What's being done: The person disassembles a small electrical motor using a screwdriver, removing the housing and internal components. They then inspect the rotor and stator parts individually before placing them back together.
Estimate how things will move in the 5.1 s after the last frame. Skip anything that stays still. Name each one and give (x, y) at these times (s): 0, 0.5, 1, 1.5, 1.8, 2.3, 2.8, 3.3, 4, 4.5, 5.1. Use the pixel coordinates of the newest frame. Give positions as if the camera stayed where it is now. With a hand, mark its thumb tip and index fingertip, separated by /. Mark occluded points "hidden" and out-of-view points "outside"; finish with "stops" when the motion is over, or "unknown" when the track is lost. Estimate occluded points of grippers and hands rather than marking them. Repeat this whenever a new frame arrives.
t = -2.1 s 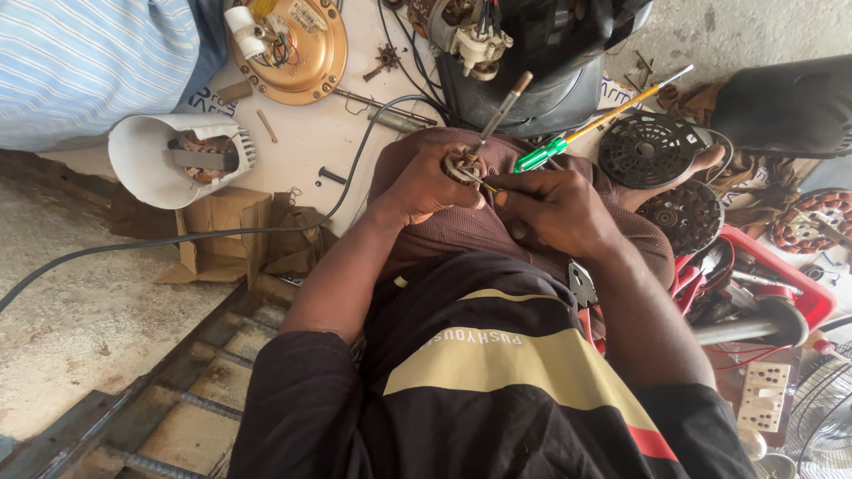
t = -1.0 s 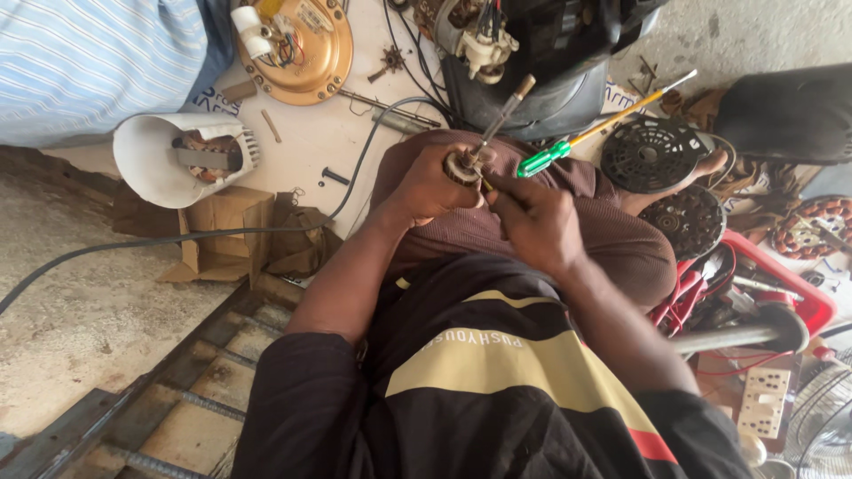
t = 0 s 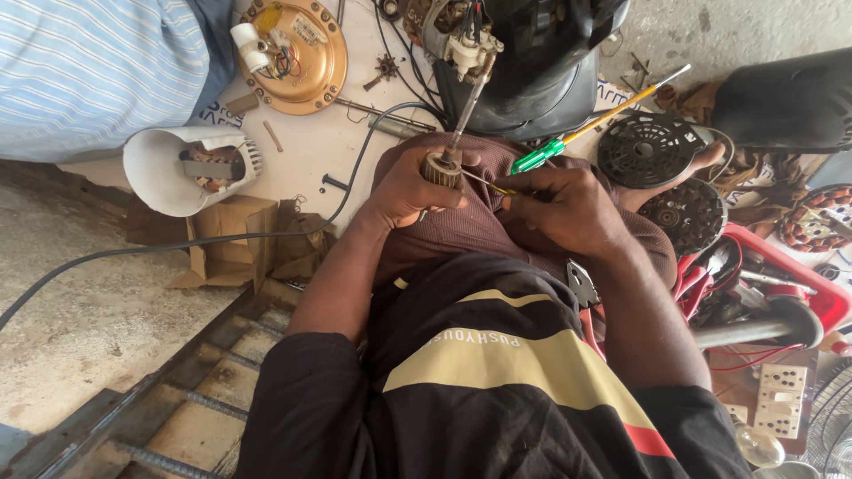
motor rotor with long steel shaft: (447, 158) (450, 163) (446, 159) (455, 162) (455, 167) (459, 175) (466, 176) (456, 164) (463, 163) stops
small yellow screwdriver: (503, 192) (489, 188) (476, 185) (502, 192) (497, 193) (491, 202) (500, 204) (484, 198) (523, 206) (521, 224) (493, 195)
left hand: (461, 205)/(475, 166) (463, 209)/(477, 169) (459, 192)/(464, 162) (465, 200)/(465, 169) (471, 205)/(467, 174) (472, 205)/(471, 182) (470, 217)/(475, 191) (467, 208)/(471, 185) (471, 204)/(477, 179) (475, 200)/(479, 174) (475, 195)/(479, 170)
right hand: (512, 205)/(503, 183) (494, 197)/(490, 180) (486, 188)/(475, 180) (509, 207)/(504, 184) (509, 198)/(499, 182) (502, 205)/(487, 189) (508, 211)/(499, 198) (497, 209)/(487, 196) (520, 217)/(519, 198) (519, 230)/(522, 216) (498, 211)/(496, 188)

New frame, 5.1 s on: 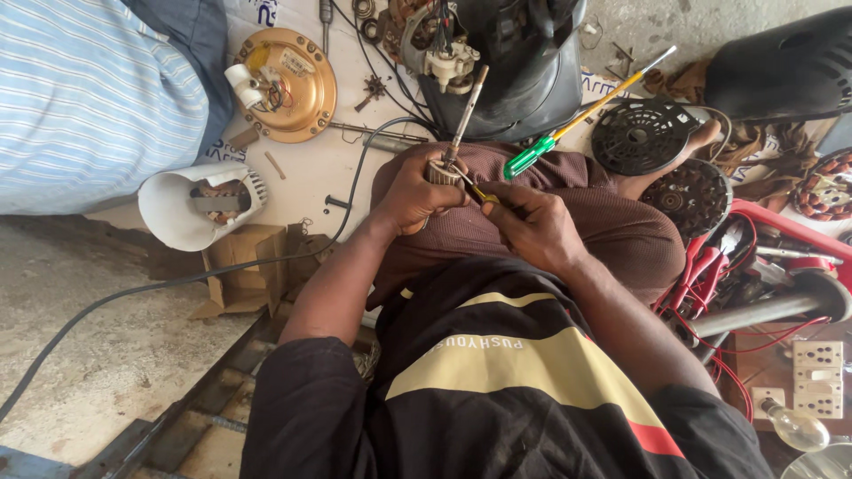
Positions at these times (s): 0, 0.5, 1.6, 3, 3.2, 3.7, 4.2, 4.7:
motor rotor with long steel shaft: (449, 164) (452, 164) (445, 165) (424, 156) (446, 163) (485, 202) (484, 209) (516, 184)
small yellow screwdriver: (481, 194) (475, 193) (475, 196) (449, 167) (502, 175) (514, 217) stops
left hand: (464, 197)/(465, 172) (467, 201)/(466, 175) (462, 198)/(458, 177) (455, 179)/(442, 164) (466, 194)/(456, 172) (469, 185)/(502, 165) (472, 192)/(506, 185) (528, 220)/(530, 169)
right hand: (486, 209)/(483, 187) (478, 208)/(472, 185) (475, 204)/(468, 185) (451, 179)/(452, 165) (500, 185)/(503, 168) (579, 176)/(563, 171) (514, 218)/(498, 242) (676, 188)/(631, 137)

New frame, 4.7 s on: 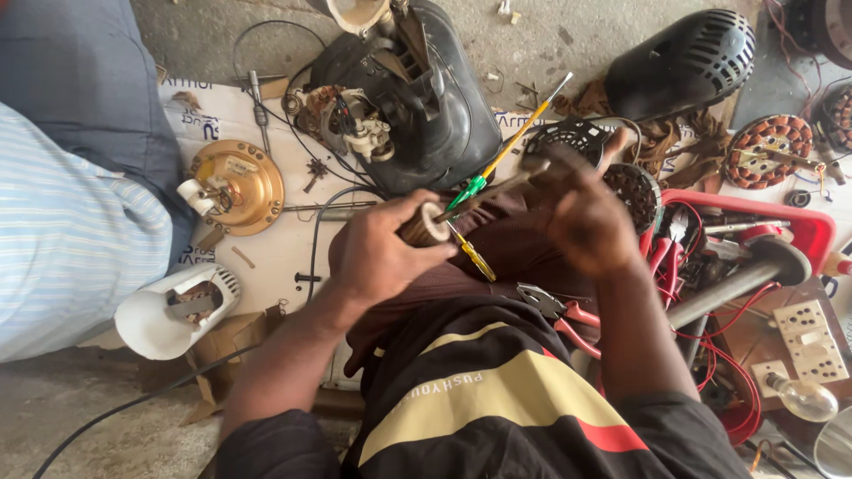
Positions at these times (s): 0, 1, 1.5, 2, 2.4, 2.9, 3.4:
motor rotor with long steel shaft: (435, 221) (547, 82) (578, 43) (573, 45) outside (584, 42) (573, 47)
left hand: (454, 250)/(444, 205) (377, 220)/(367, 218) (374, 209)/(360, 208) (374, 206)/(361, 203) (373, 211)/(360, 208) (370, 208)/(356, 204) (371, 206)/(355, 202)
right hand: (560, 199)/(520, 161) (642, 6)/(638, 13) (547, 32)/(584, 34) (536, 52)/(559, 48) outside (550, 42)/(573, 35) (534, 41)/(574, 30)

